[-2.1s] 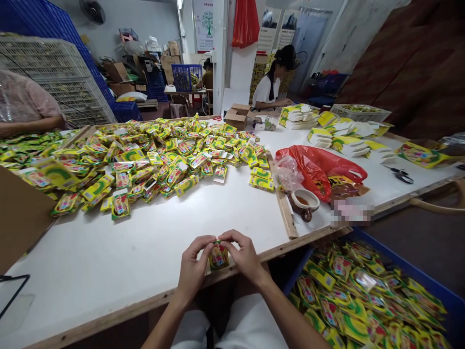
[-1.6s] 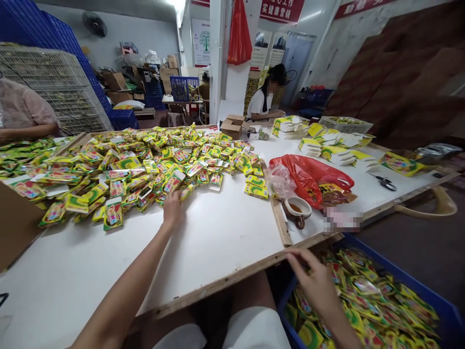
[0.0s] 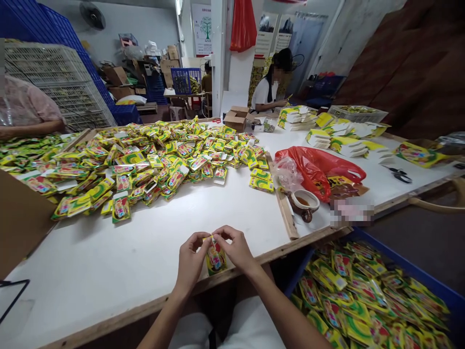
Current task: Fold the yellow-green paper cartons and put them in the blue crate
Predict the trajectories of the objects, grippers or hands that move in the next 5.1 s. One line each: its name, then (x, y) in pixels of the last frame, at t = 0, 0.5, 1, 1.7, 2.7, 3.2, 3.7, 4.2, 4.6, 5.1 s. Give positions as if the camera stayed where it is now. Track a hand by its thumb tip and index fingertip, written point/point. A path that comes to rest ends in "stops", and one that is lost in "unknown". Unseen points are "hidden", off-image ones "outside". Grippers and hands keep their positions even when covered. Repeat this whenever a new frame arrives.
yellow-green paper carton: (215, 255) (228, 249) hidden hidden hidden hidden hidden hidden hidden hidden
yellow-green paper carton: (121, 207) (121, 207) (139, 216) (207, 254) (204, 255) (204, 252) hidden hidden hidden hidden
yellow-green paper carton: hidden hidden hidden hidden hidden hidden (129, 197) (207, 237) (206, 250) (202, 259)
left hand: (211, 238)/(212, 237) (201, 238)/(200, 228) (148, 216)/(128, 210) (205, 252)/(204, 238) (200, 241)/(201, 240) (201, 243)/(203, 243) (148, 197)/(136, 187) (196, 262)/(206, 251) (202, 252)/(196, 235) (198, 247)/(198, 237)
right hand: (216, 234)/(212, 236) (235, 237)/(231, 237) (264, 245)/(262, 243) (214, 241)/(207, 238) (204, 236)/(204, 239) (205, 239)/(206, 242) (320, 245)/(321, 246) (218, 234)/(220, 225) (212, 250)/(213, 234) (207, 239)/(202, 234)

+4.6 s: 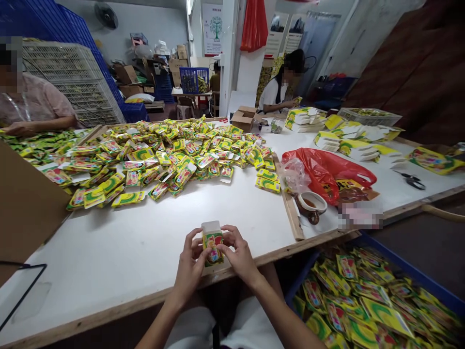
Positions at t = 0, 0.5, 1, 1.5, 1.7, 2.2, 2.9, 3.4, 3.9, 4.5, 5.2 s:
yellow-green paper carton: (213, 245) (209, 254) (210, 253) (276, 246) hidden hidden hidden hidden hidden hidden hidden
yellow-green paper carton: (158, 191) (158, 191) (158, 191) (158, 191) (158, 189) (209, 240) (211, 254) (213, 253) hidden hidden hidden
yellow-green paper carton: (184, 174) (184, 174) (184, 174) (184, 174) (184, 174) (184, 174) (184, 174) (184, 174) (195, 188) (217, 240) (208, 253)
left hand: (210, 247)/(203, 230) (205, 242)/(205, 232) (206, 237)/(207, 236) (187, 213)/(183, 205) (166, 190)/(154, 180) (210, 241)/(199, 226) (209, 241)/(212, 240) (208, 245)/(212, 242) (195, 191)/(187, 184) (216, 242)/(210, 223) (203, 239)/(203, 231)
right hand: (219, 245)/(220, 231) (214, 235)/(209, 230) (211, 233)/(209, 236) (278, 233)/(275, 233) (319, 243)/(318, 245) (215, 236)/(217, 227) (214, 239)/(212, 240) (214, 240)/(210, 240) (330, 261)/(331, 261) (226, 235)/(227, 224) (214, 234)/(209, 230)

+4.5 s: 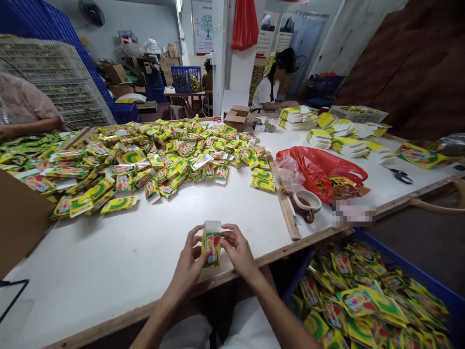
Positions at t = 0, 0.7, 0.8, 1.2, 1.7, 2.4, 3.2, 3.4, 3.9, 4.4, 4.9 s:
yellow-green paper carton: (211, 246) (202, 261) (201, 264) (200, 264) (200, 263) hidden hidden hidden hidden hidden hidden
yellow-green paper carton: (152, 191) (152, 191) (152, 191) (152, 191) (152, 191) (150, 190) (222, 278) (219, 275) (216, 253) (214, 257) (215, 258)
left hand: (210, 248)/(204, 228) (197, 246)/(197, 236) (199, 250)/(201, 245) (199, 250)/(202, 243) (197, 245)/(200, 244) (164, 202)/(164, 198) (206, 247)/(208, 251) (205, 244)/(206, 251) (205, 249)/(202, 240) (205, 247)/(206, 241) (207, 243)/(208, 242)
right hand: (221, 239)/(222, 228) (208, 240)/(203, 235) (205, 246)/(201, 246) (204, 248)/(200, 246) (205, 241)/(202, 244) (351, 247)/(345, 242) (212, 251)/(214, 237) (214, 249)/(214, 238) (217, 240)/(215, 237) (216, 239)/(213, 232) (213, 237)/(211, 241)

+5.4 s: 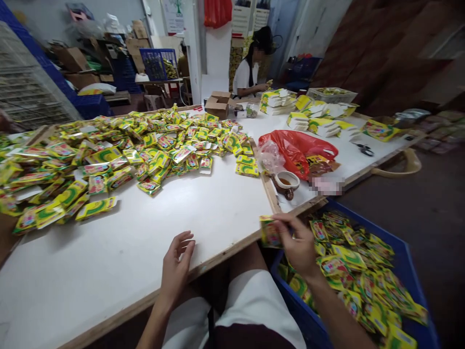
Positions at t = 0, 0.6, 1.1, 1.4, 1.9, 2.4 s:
left hand: (193, 242)/(191, 233) (210, 247)/(205, 242) (211, 245)/(206, 240) (212, 246)/(207, 241) (215, 245)/(211, 243) (215, 245)/(211, 244)
right hand: (275, 222)/(270, 218) (304, 282)/(300, 270) (335, 250)/(333, 238) (346, 254)/(353, 242) (339, 313)/(341, 302) (340, 312)/(340, 301)

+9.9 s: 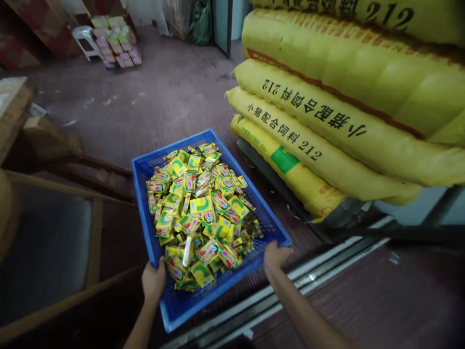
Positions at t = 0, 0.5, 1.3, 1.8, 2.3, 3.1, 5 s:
blue plastic crate of cartons: (203, 221) (181, 148) (146, 85) (123, 70) (95, 64) (41, 59) outside
left hand: (164, 257)/(162, 262) (154, 166)/(152, 172) (127, 96)/(127, 100) (105, 78)/(104, 83) (81, 68)/(81, 73) (34, 64)/(35, 68) outside
right hand: (276, 242)/(286, 244) (232, 148)/(240, 146) (176, 79)/(184, 77) (147, 66)/(152, 64) unknown

